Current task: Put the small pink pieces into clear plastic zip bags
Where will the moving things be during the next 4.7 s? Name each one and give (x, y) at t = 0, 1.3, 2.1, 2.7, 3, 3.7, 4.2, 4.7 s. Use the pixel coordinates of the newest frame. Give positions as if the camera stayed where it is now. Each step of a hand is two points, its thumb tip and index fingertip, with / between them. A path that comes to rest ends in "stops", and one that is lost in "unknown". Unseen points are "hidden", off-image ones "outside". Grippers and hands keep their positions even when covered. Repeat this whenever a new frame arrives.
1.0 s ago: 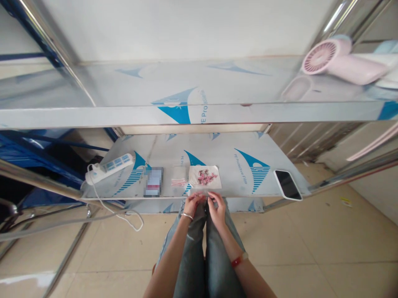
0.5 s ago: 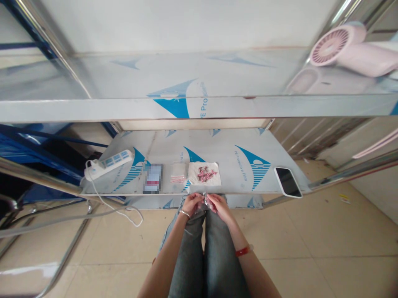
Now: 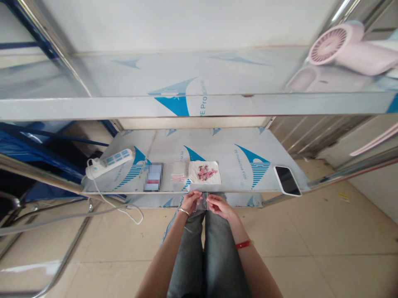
left hand: (201, 194)/(200, 195) (203, 196)/(201, 201) (202, 199)/(201, 202) (202, 200)/(203, 197) (202, 202)/(203, 199) (198, 199)/(201, 195) (198, 196)/(201, 191) (197, 192)/(199, 190)
right hand: (208, 200)/(210, 203) (203, 195)/(204, 200) (203, 197)/(204, 202) (205, 197)/(205, 201) (203, 200)/(202, 202) (202, 202)/(201, 205) (201, 200)/(200, 205) (200, 196)/(199, 200)

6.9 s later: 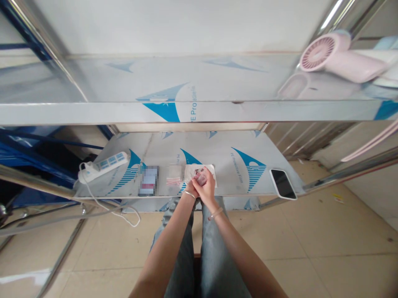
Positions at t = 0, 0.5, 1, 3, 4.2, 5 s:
small clear plastic zip bag: (201, 176) (201, 176) (204, 175) (208, 192) (195, 194) (196, 193)
right hand: (193, 179)/(203, 168) (201, 177)/(201, 170) (207, 172)/(203, 169) (208, 195)/(206, 193) (199, 202)/(199, 206) (203, 200)/(202, 202)

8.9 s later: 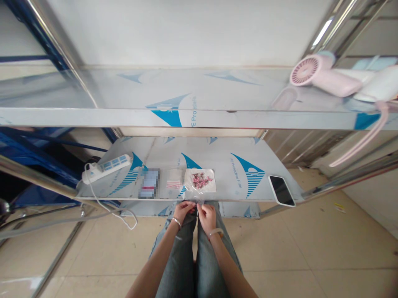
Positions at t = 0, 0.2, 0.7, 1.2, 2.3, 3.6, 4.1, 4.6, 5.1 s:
small clear plastic zip bag: (194, 197) (194, 196) (198, 197) (199, 197) (196, 196) (195, 196) (194, 194) (175, 179) (173, 176)
left hand: (195, 205)/(194, 205) (194, 203)/(194, 205) (193, 204)/(194, 206) (195, 205)/(195, 206) (196, 204)/(194, 207) (192, 201)/(190, 209) (188, 199)/(186, 207) (171, 179)/(170, 186) (169, 178)/(162, 178)
right hand: (199, 204)/(201, 216) (199, 205)/(202, 216) (195, 206)/(197, 211) (198, 207)/(196, 212) (197, 205)/(198, 215) (197, 205)/(195, 213) (195, 205)/(193, 211) (185, 183)/(185, 186) (205, 194)/(204, 192)

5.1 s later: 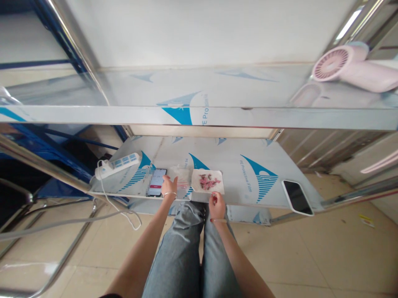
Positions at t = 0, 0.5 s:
left hand: (176, 178)/(170, 178) (203, 212)/(203, 213)

